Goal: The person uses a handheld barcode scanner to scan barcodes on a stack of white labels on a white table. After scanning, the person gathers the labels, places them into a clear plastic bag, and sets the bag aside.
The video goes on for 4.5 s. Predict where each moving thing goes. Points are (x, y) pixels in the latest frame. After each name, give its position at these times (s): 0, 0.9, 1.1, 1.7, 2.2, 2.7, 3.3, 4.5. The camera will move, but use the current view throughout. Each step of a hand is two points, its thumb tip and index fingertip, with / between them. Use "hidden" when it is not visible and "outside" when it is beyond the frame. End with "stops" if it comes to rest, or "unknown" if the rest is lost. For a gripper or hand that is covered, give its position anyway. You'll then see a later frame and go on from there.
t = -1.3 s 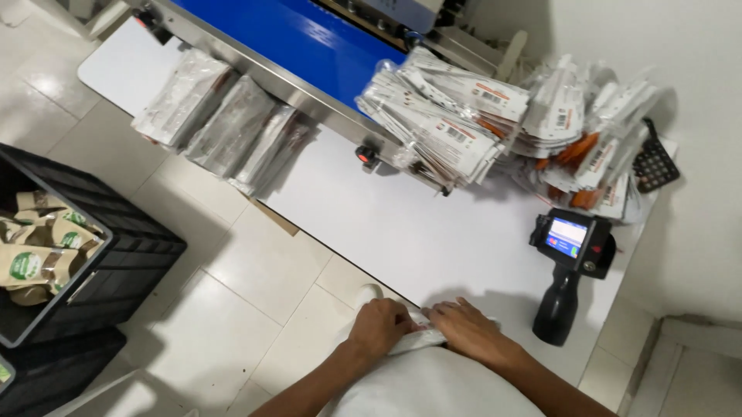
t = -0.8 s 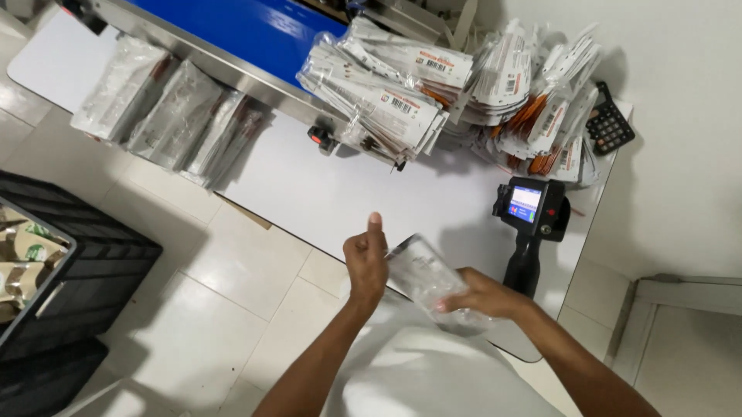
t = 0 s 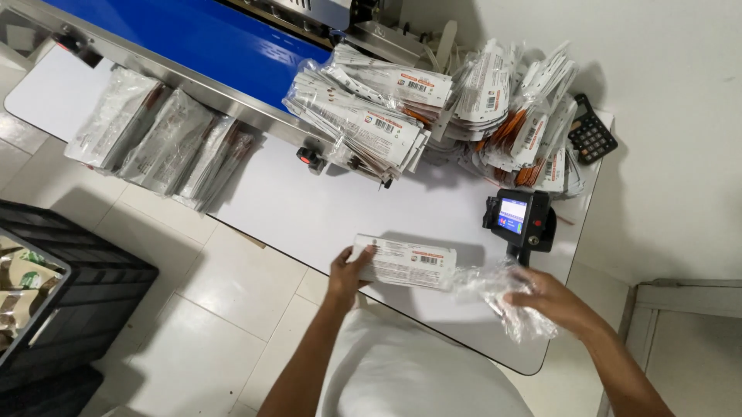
stack of white labels: (405, 263) (434, 260) stops
clear plastic bag: (508, 297) (388, 204) stops
stack of white labels: (168, 140) (168, 140) (170, 129) (336, 320) (389, 336) (426, 307) (400, 279) (291, 227)
clear plastic bag: (168, 140) (168, 140) (171, 129) (339, 321) (391, 335) (431, 311) (368, 305) (355, 197)
left hand: (376, 245)/(369, 247) (168, 172)/(127, 151) (170, 165)/(145, 154) (317, 284)/(336, 305) (378, 318)/(373, 330) (366, 253)/(371, 306) (379, 247)/(374, 246) (403, 282)/(409, 228)
right hand: (503, 298)/(510, 273) (393, 212)/(402, 227) (381, 231)/(390, 227) (372, 314)/(351, 309) (406, 335)/(398, 324) (432, 330)/(433, 324) (425, 304)/(422, 298) (518, 259)/(529, 268)

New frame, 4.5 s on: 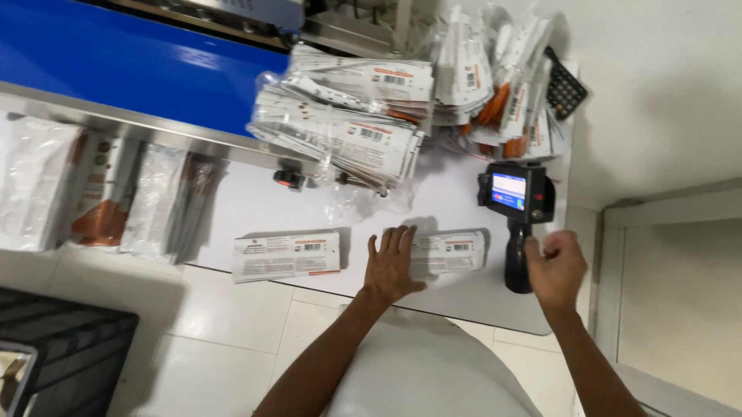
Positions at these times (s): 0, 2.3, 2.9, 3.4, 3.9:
stack of white labels: (438, 253) (501, 260) (501, 260) (482, 267) (474, 266)
black handheld barcode scanner: (518, 212) (567, 249) (565, 256) (514, 258) (525, 259)
single white label: hidden (537, 252) (464, 233) (459, 205) (459, 205)
single white label: hidden hidden (473, 265) (468, 269) (417, 227)
left hand: (421, 286)/(415, 229) (648, 374)/(631, 385) (424, 242)/(416, 241) (447, 268)/(441, 257) (434, 257)/(423, 245)
right hand: (534, 240)/(546, 247) (561, 274)/(557, 275) (554, 282)/(557, 290) (509, 283)/(516, 289) (526, 284)/(524, 287)

